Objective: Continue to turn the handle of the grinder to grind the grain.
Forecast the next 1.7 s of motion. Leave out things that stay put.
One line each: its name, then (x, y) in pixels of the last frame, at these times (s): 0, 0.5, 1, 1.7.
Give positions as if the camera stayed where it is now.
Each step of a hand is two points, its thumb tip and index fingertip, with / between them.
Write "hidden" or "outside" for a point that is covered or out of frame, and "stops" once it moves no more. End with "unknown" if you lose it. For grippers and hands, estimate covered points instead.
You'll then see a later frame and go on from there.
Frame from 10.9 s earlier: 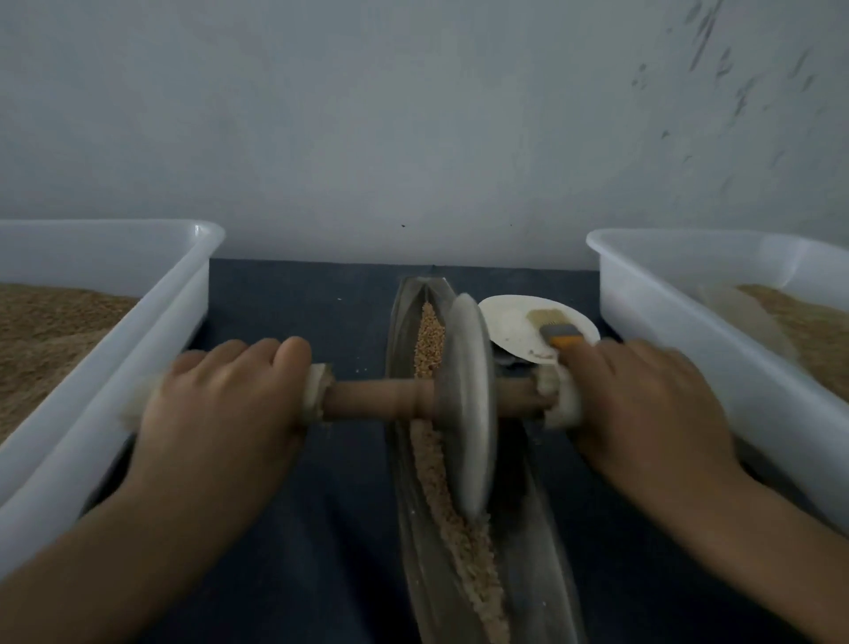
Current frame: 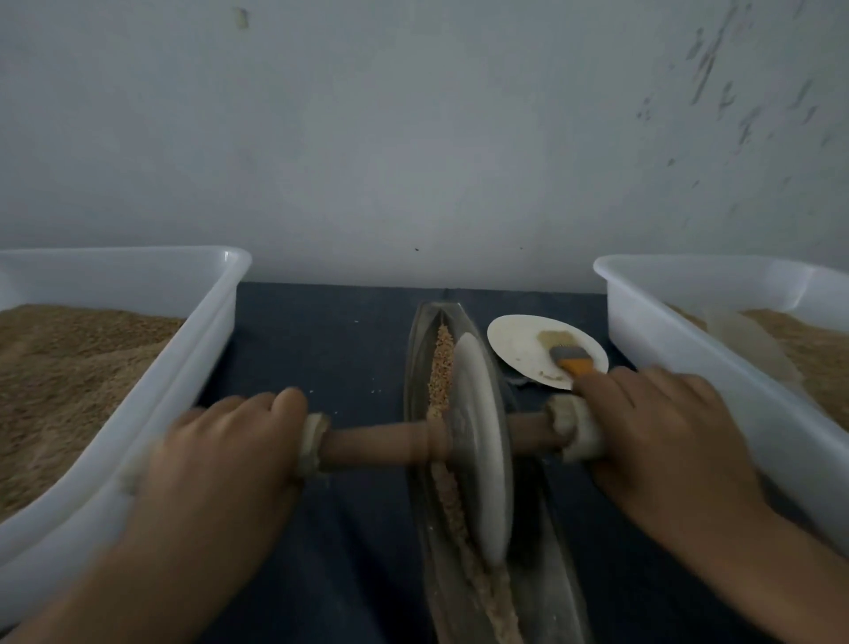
metal grinding wheel with wooden axle handle: (479, 442) (475, 388) (479, 426) (495, 470)
right hand: (605, 460)/(593, 416) (568, 410)/(567, 381) (578, 451)/(572, 416) (604, 499)/(593, 453)

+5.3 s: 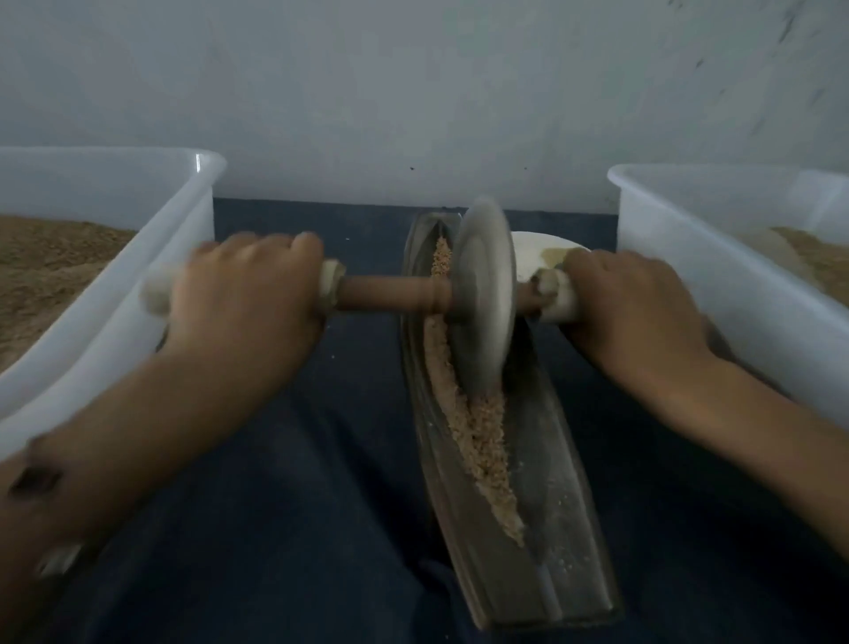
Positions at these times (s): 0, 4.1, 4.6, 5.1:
metal grinding wheel with wooden axle handle: (483, 297) (491, 346) (477, 279) (490, 355)
right hand: (570, 315)/(579, 297) (610, 352)/(611, 326) (571, 300)/(578, 280) (626, 384)/(624, 348)

